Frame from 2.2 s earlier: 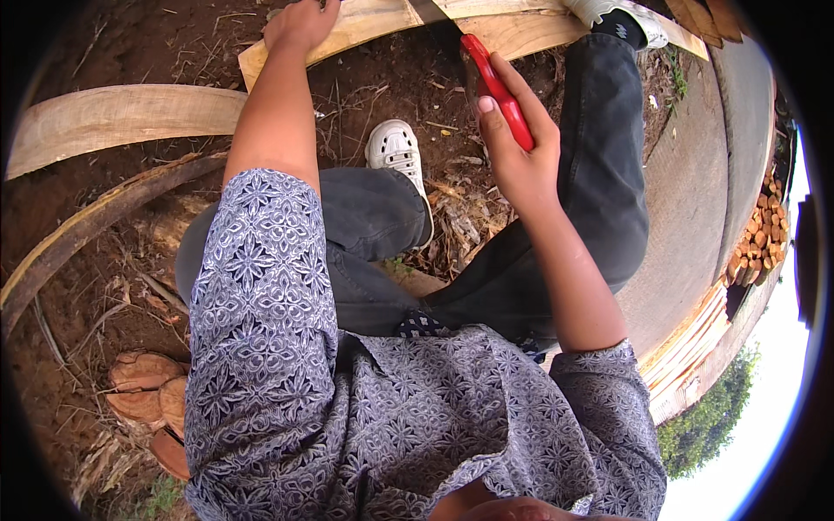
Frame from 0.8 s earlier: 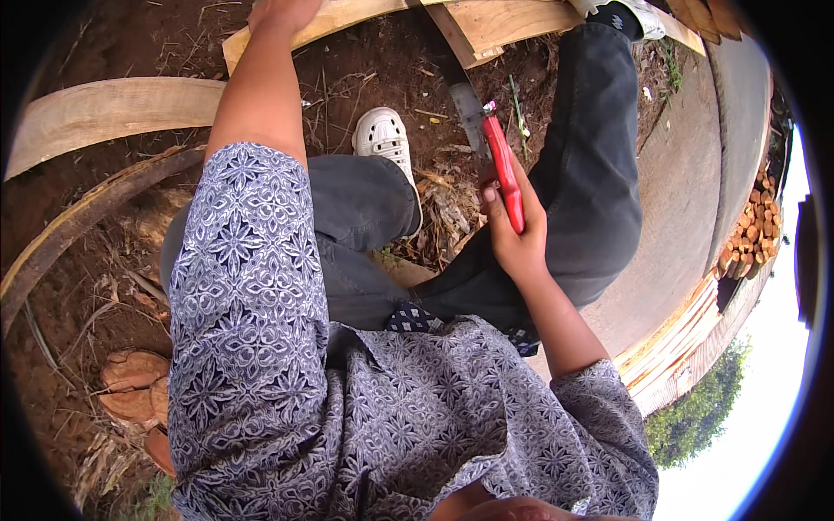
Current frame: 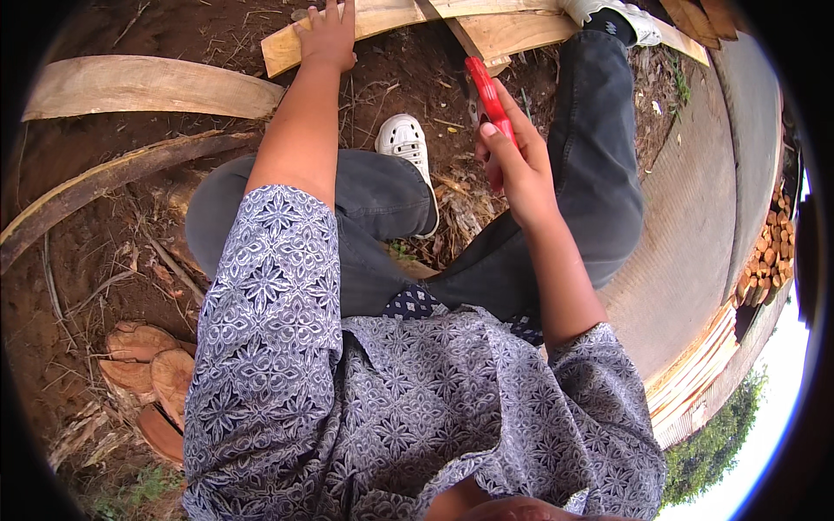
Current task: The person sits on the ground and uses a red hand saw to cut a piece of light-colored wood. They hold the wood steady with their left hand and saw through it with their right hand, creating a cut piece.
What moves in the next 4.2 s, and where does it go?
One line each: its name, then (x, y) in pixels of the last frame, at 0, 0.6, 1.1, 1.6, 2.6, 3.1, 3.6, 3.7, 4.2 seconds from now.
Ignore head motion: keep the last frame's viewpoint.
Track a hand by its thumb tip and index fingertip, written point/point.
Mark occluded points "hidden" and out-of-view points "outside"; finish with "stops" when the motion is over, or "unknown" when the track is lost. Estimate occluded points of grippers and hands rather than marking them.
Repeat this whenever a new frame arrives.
red-handled hand saw: (474, 68) (475, 91) (508, 94) (546, 111) (490, 62) (471, 45) (471, 47) (471, 50) (479, 57)
long wooden slat with one dark face: (414, 10) outside outside (528, 17) (469, 7) (459, 5) (460, 5) (459, 6) (452, 7)
left hand: (367, 44)/outside (338, 28)/outside (368, 13)/(365, 2) (402, 35)/(386, 13) (361, 7)/(339, 8) stops
right hand: (483, 130)/(493, 88) (479, 134)/(482, 110) (516, 122)/(513, 98) (557, 143)/(550, 120) (512, 132)/(522, 82) (479, 95)/(490, 67) (483, 97)/(492, 69) (481, 100)/(491, 70) (491, 108)/(499, 72)

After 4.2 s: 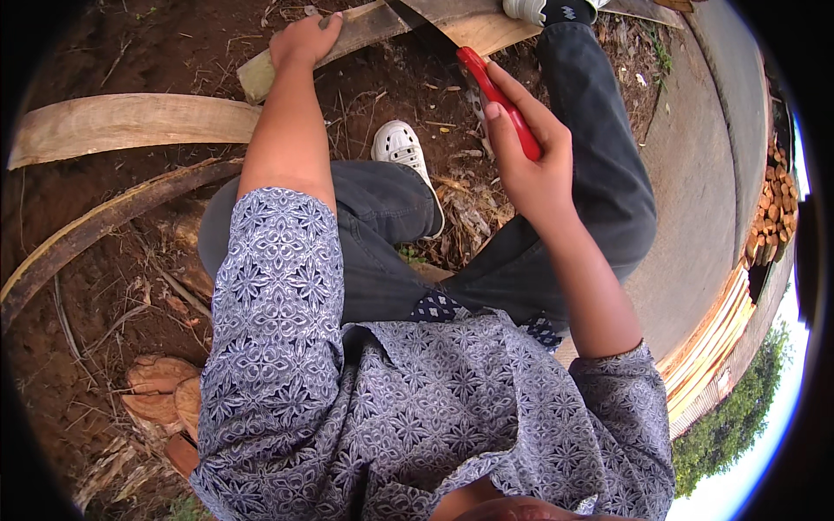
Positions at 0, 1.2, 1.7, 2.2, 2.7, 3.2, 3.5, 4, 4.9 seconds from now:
red-handled hand saw: (465, 56) (474, 47) (467, 34) (421, 15) (465, 34) (427, 22) (445, 39) (449, 38) (458, 70)
long wooden slat with one dark face: (433, 9) (438, 14) (401, 24) (395, 23) (405, 25) (396, 27) (399, 28) (408, 30) (399, 27)
right hand: (484, 105)/(487, 69) (495, 86)/(496, 57) (493, 55)/(491, 31) (422, 26)/(426, 2) (486, 62)/(487, 32) (438, 49)/(440, 24) (466, 78)/(470, 46) (453, 14)/outside (467, 113)/(473, 81)

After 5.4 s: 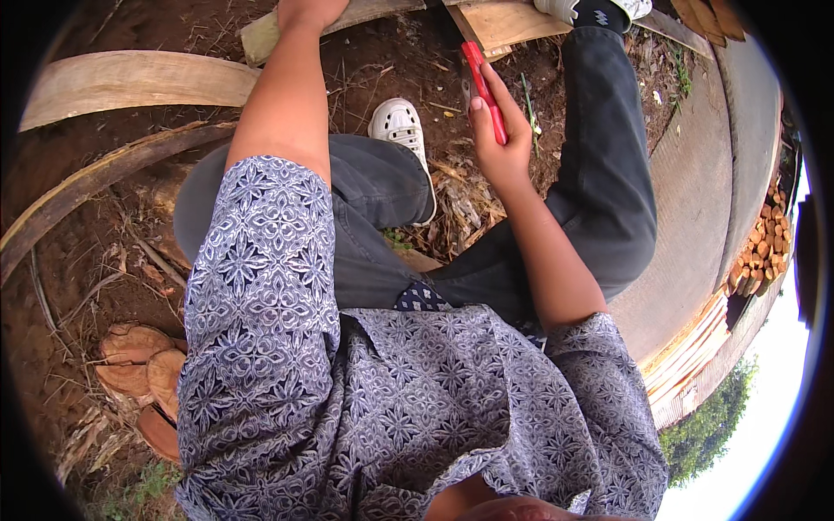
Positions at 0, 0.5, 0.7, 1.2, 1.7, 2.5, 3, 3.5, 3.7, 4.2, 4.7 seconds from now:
red-handled hand saw: (470, 51) (440, 10) (447, 13) (452, 8) (455, 11) (439, 7) (449, 13) outside (451, 21) (438, 15) (450, 35)
right hand: (473, 104)/(483, 70) (441, 36)/(445, 5) (453, 57)/(462, 23) (447, 24)/outside (447, 29)/outside (429, 52)/(438, 4) (449, 68)/(466, 33) (442, 37)/(459, 3) (456, 78)/(471, 44) (439, 65)/(459, 25) (448, 97)/(468, 56)

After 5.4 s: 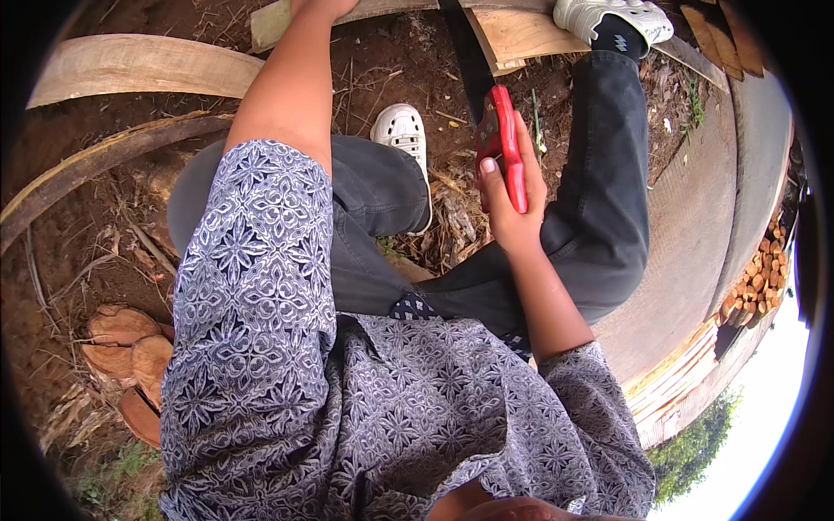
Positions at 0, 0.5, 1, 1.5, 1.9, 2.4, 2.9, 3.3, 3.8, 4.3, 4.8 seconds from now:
red-handled hand saw: (491, 96) (484, 4) (484, 52) outside (505, 89) (484, 5) (505, 72) (477, 22) (469, 20) (490, 57) (477, 72)
right hand: (489, 160)/(516, 114) outside (485, 107)/(507, 69) outside (510, 152)/(534, 109) outside (508, 132)/(533, 91) outside (465, 73)/(489, 36) (488, 117)/(510, 75) (470, 134)/(493, 93)

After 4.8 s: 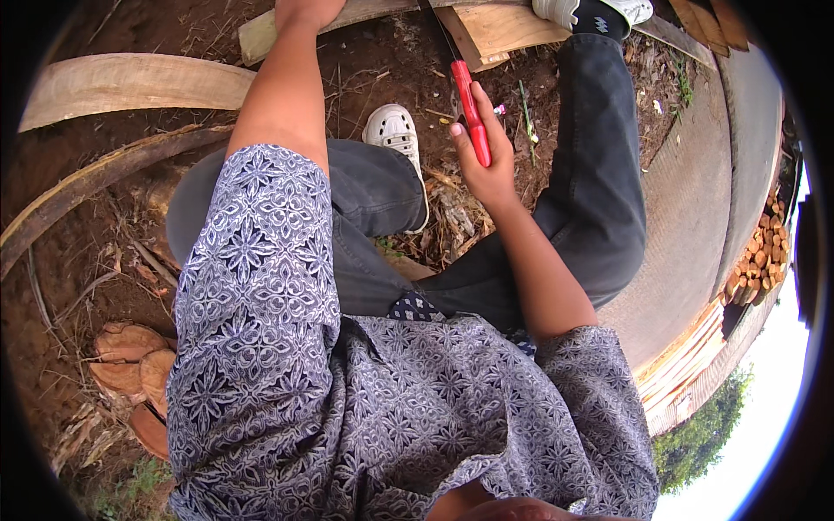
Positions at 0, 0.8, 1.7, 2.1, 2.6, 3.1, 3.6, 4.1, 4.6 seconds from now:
red-handled hand saw: (459, 69) (456, 71) (462, 29) (466, 34) (468, 33) (465, 46) (471, 54) (461, 19) (455, 40)
long wooden slat with one dark face: (410, 5) (382, 2) outside outside outside outside (433, 6) (426, 5) (425, 8)
left hand: outside outside (331, 30)/outside (331, 25)/outside (363, 26)/outside (318, 25)/(270, 18) (334, 41)/(279, 32) (312, 26)/(279, 41) (309, 31)/(276, 42)
right hand: (456, 130)/(476, 89) (450, 141)/(473, 89) (481, 91)/(500, 41) (471, 86)/(490, 50) (473, 85)/(489, 50) (469, 98)/(482, 58) (486, 97)/(494, 66) (472, 67)/(478, 39) (458, 90)/(472, 55)

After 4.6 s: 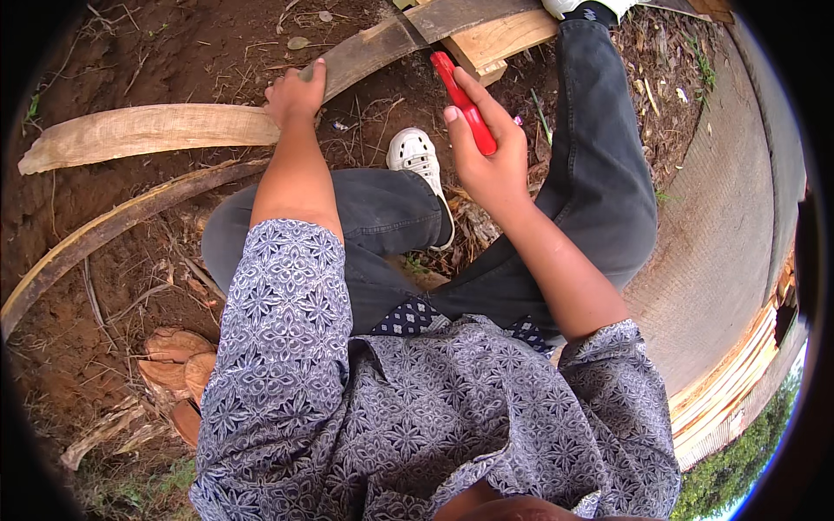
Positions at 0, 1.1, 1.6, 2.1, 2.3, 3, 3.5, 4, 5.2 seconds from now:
red-handled hand saw: (439, 61) (432, 34) (485, 107) (450, 38) (443, 67) (482, 90) (461, 92) (493, 138) (466, 53)
long wooden slat with one dark face: (430, 23) (417, 26) (420, 26) (414, 27) (420, 21) (412, 28) stops
left hand: (322, 62)/(296, 74) (315, 58)/(301, 63) (319, 54)/(306, 60) (315, 52)/(301, 58) (311, 51)/(295, 57) (315, 50)/(301, 55) (304, 50)/(291, 57) (309, 49)/(296, 56) (315, 49)/(298, 54)
right hand: (448, 112)/(460, 73) (450, 68)/(453, 36) (500, 171)/(507, 126) (471, 77)/(472, 47) (450, 116)/(457, 79) (494, 144)/(502, 101) (474, 138)/(474, 100) (512, 178)/(516, 143) (494, 100)/(491, 69)

